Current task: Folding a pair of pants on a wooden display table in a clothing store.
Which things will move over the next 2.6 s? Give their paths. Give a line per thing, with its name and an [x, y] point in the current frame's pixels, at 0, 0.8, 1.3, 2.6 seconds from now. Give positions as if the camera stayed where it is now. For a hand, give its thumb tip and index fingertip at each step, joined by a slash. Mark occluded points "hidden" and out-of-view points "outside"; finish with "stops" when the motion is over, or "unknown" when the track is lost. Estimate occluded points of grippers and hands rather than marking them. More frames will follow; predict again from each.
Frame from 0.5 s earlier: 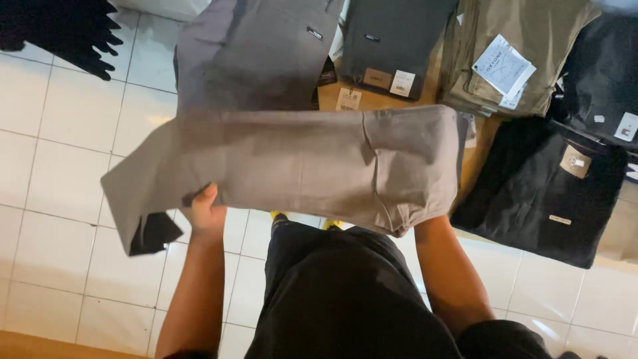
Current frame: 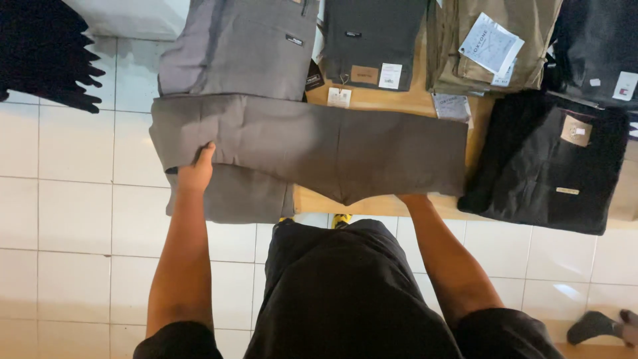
grey-brown pants: [314, 148] [296, 152] [304, 155] [310, 153]
left hand: [217, 136]/[199, 153] [198, 168]/[168, 161] [310, 214]/[307, 213] [337, 197]/[333, 205]
right hand: [376, 182]/[390, 174] [399, 207]/[413, 202] [408, 190]/[395, 202] [367, 126]/[366, 117]

